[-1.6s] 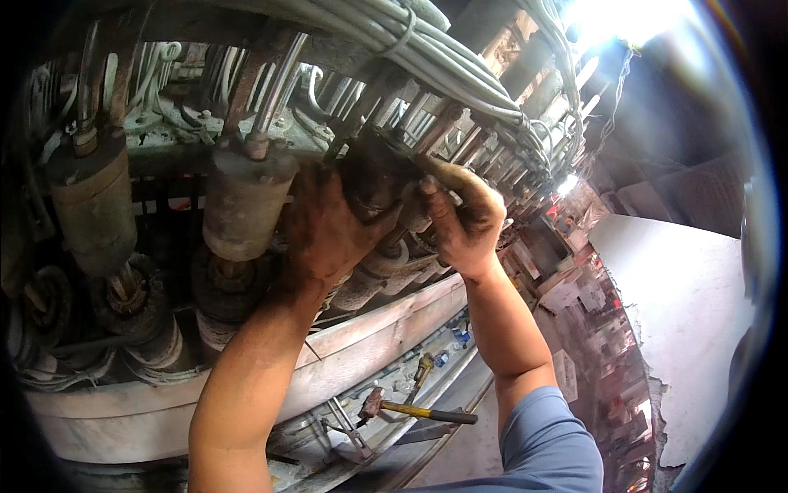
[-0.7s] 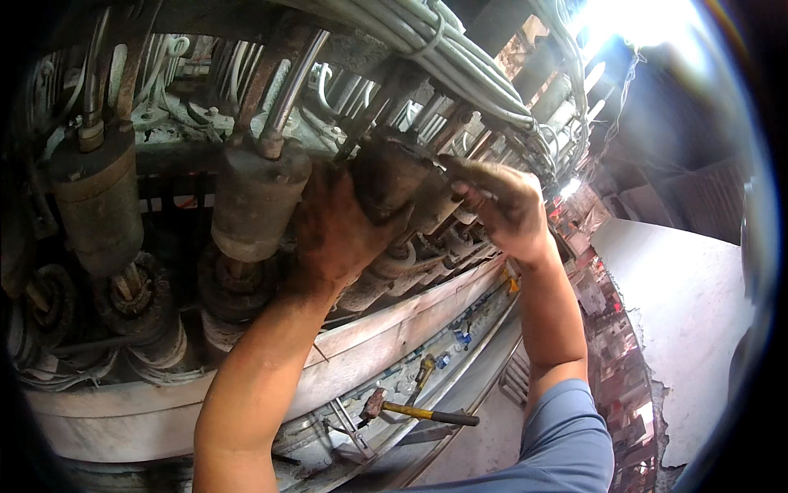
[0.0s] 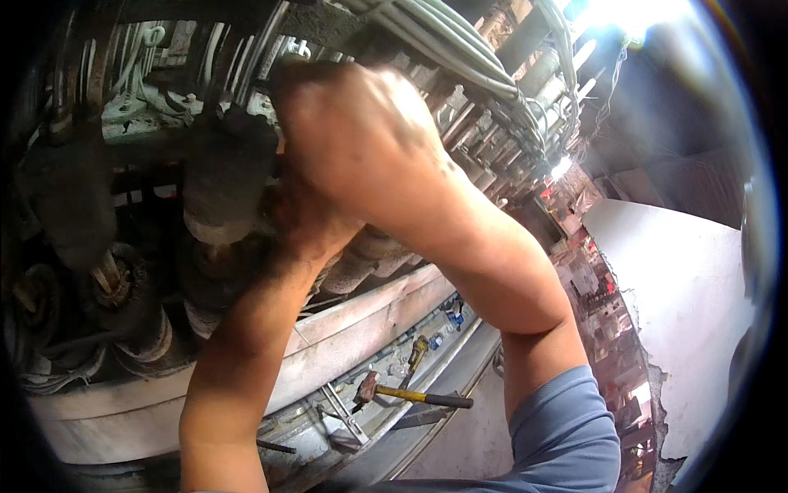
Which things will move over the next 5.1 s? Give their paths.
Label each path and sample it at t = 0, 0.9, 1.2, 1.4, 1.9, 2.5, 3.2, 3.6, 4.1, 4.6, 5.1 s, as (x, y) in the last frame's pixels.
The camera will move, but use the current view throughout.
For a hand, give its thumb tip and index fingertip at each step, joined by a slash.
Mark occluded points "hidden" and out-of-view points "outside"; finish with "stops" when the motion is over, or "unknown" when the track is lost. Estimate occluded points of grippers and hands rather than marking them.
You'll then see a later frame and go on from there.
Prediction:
silver open-end wrench: (281, 92) (391, 136) (370, 124) (407, 132) (488, 156) (455, 150) (419, 177) (443, 146) (378, 182) (446, 146) (391, 153)
left hand: (384, 172)/(342, 129) (380, 184)/(319, 138) (381, 181)/(324, 136) (383, 188)/(326, 143) (388, 181)/(332, 129) (392, 181)/(338, 124) (378, 187)/(340, 145) (390, 185)/(337, 131) (380, 185)/(345, 145) (389, 179)/(337, 124) (377, 178)/(349, 148)
right hand: (306, 132)/(311, 118) (401, 164)/(399, 134) (366, 155)/(361, 124) (297, 125)/(302, 115) (512, 176)/(503, 153) (482, 149)/(463, 144) (417, 185)/(437, 151) (475, 142)/(458, 142) (397, 185)/(414, 143) (472, 150)/(458, 145) (396, 163)/(407, 140)

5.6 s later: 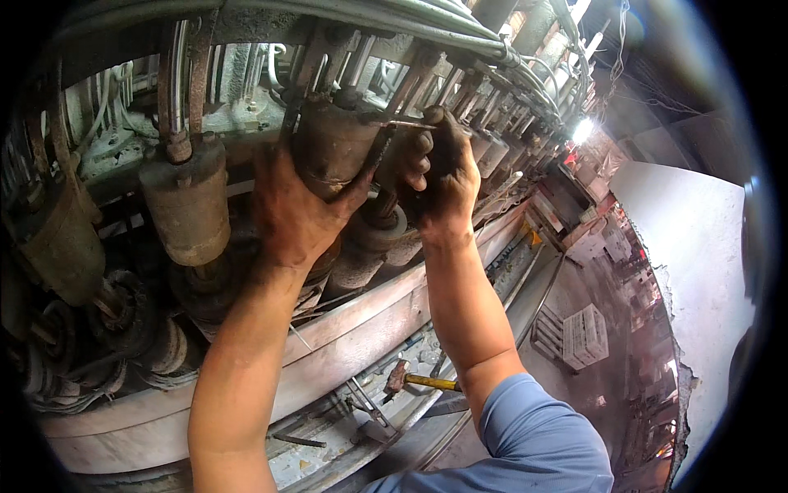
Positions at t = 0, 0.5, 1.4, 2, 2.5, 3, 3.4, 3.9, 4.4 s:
silver open-end wrench: (419, 124) (429, 189) (413, 103) (401, 105) (466, 147) (411, 109) (438, 150) (415, 113) (455, 133)
left hand: (366, 177)/(296, 124) (352, 191)/(293, 141) (361, 175)/(293, 133) (354, 177)/(293, 133) (364, 176)/(317, 136) (358, 175)/(302, 131) (359, 178)/(300, 130) (361, 177)/(301, 134) (360, 173)/(315, 132)
right hand: (454, 118)/(432, 119) (403, 171)/(393, 161) (444, 106)/(423, 101) (406, 110)/(397, 99) (461, 145)/(457, 124) (433, 110)/(408, 104) (410, 143)/(416, 117) (426, 116)/(415, 106) (447, 134)/(445, 115)

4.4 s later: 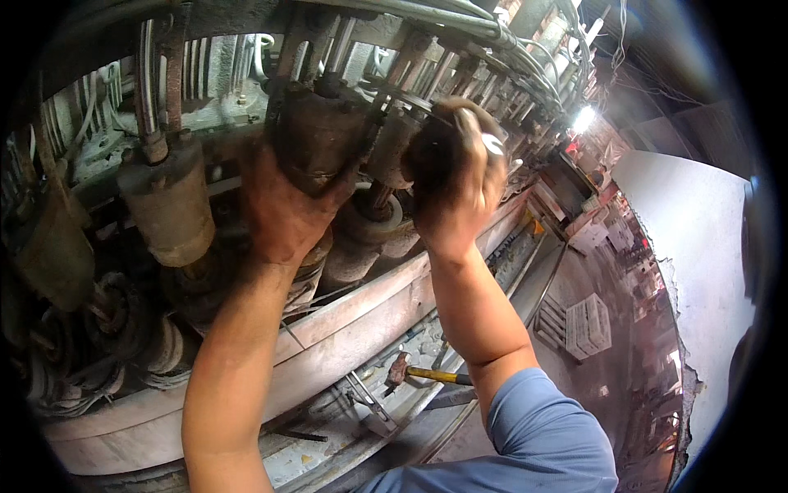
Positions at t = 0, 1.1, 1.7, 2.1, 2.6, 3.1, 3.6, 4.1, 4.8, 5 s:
silver open-end wrench: (441, 120) (399, 97) (397, 112) (430, 134) (400, 105) (390, 117) (375, 116) (401, 129) (382, 168) (360, 164)
left hand: (345, 167)/(295, 127) (344, 171)/(286, 133) (343, 169)/(284, 121) (343, 169)/(295, 128) (348, 171)/(284, 131) (331, 174)/(280, 135) (332, 168)/(281, 127) (347, 176)/(275, 133) (336, 188)/(271, 147) (339, 180)/(269, 138)
right hand: (432, 121)/(430, 100) (427, 100)/(402, 90) (396, 115)/(385, 107) (405, 128)/(412, 108) (421, 108)/(397, 104) (395, 118)/(387, 107) (368, 124)/(384, 98) (455, 127)/(431, 128) (415, 180)/(401, 181) (367, 181)/(368, 166)

